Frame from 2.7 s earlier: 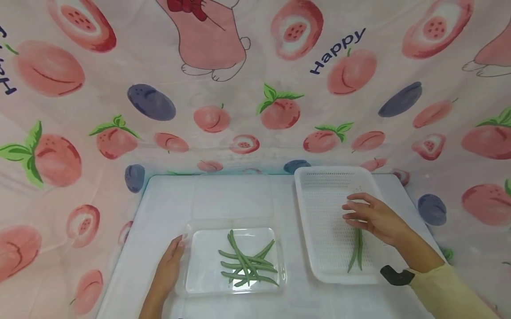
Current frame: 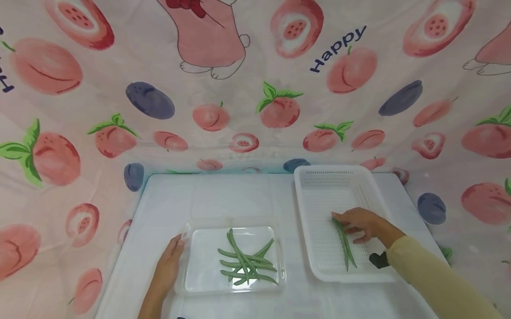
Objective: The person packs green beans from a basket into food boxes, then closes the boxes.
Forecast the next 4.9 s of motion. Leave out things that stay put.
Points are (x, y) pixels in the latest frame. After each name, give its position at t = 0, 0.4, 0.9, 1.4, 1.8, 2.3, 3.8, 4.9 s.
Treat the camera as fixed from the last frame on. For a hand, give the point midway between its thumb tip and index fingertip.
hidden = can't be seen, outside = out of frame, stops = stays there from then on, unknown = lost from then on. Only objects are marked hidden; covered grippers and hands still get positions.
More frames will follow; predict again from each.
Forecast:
green bean: (347, 245) (347, 244) (346, 244) (346, 243) (344, 237) (339, 229) (269, 236) (253, 247)
right hand: (337, 219) (338, 221) (338, 225) (338, 226) (338, 221) (332, 211) (260, 216) (261, 215)

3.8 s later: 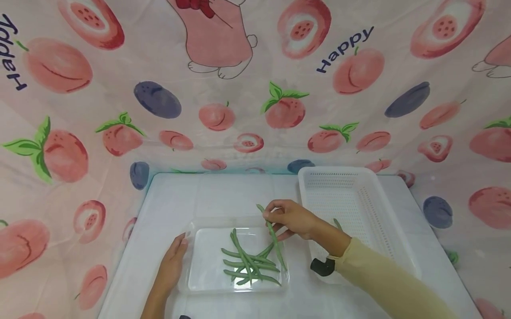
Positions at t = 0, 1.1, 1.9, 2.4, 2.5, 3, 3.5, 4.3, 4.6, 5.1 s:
green bean: (273, 237) (256, 247) stops
green bean: (338, 225) (338, 225) (338, 225) (338, 225) (338, 225) (338, 225) (338, 225) (346, 244) (344, 242) (342, 236)
right hand: (264, 216) (265, 215) (318, 199) (338, 204) (338, 207) (337, 215) (337, 221) (339, 226) (337, 223) (334, 216)

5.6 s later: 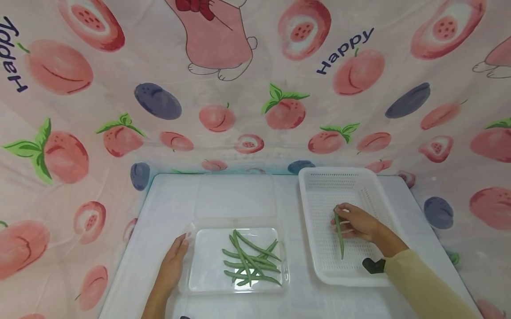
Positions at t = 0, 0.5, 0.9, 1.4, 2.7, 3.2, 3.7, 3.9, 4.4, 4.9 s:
green bean: (340, 234) (332, 231) (322, 230) (303, 232) (268, 243) (265, 244) (260, 246) stops
right hand: (335, 211) (326, 209) (317, 209) (297, 212) (261, 224) (257, 225) (258, 225) (261, 223) (294, 209) (346, 190)

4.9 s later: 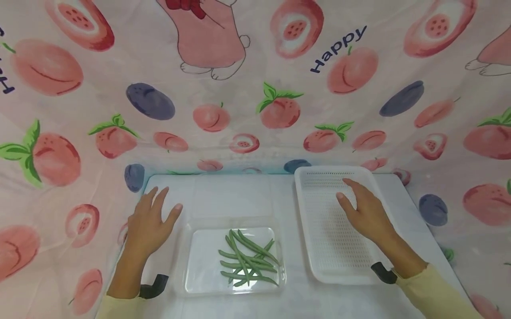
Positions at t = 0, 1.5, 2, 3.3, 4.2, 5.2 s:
translucent plastic lid: (232, 198) (232, 198) (232, 198) (232, 196) (230, 195) (227, 188)
left hand: (175, 197) (197, 171) (199, 179) (198, 189) (195, 185) (188, 178)
right hand: (341, 189) (278, 162) (268, 172) (272, 178) (269, 181) (270, 175)

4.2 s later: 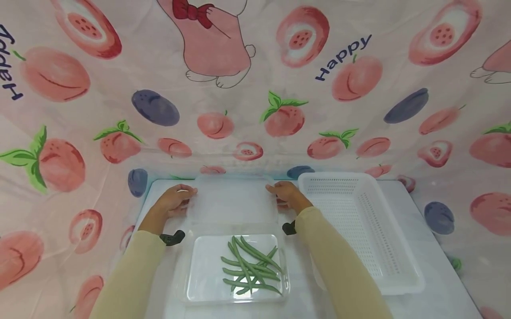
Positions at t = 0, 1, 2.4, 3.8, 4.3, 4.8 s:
translucent plastic lid: (233, 201) (231, 195) (233, 211) (234, 228) (233, 231) (234, 244)
left hand: (198, 191) (192, 184) (183, 213) (185, 236) (187, 240) (187, 250)
right hand: (273, 187) (274, 181) (285, 216) (287, 231) (283, 239) (283, 242)

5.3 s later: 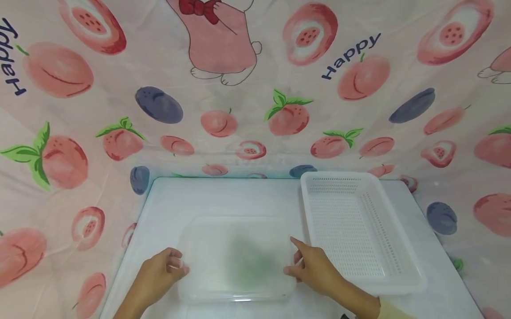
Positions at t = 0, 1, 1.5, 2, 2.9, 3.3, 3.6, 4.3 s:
translucent plastic lid: (236, 258) (235, 262) (238, 250) stops
clear plastic food box: (236, 264) (235, 266) (238, 254) stops
left hand: (188, 263) (187, 267) (191, 254) (208, 255) (212, 255) (215, 250) (227, 247) (232, 247)
right hand: (287, 253) (286, 258) (288, 250) (280, 253) (276, 256) (273, 244) (261, 240) (256, 243)

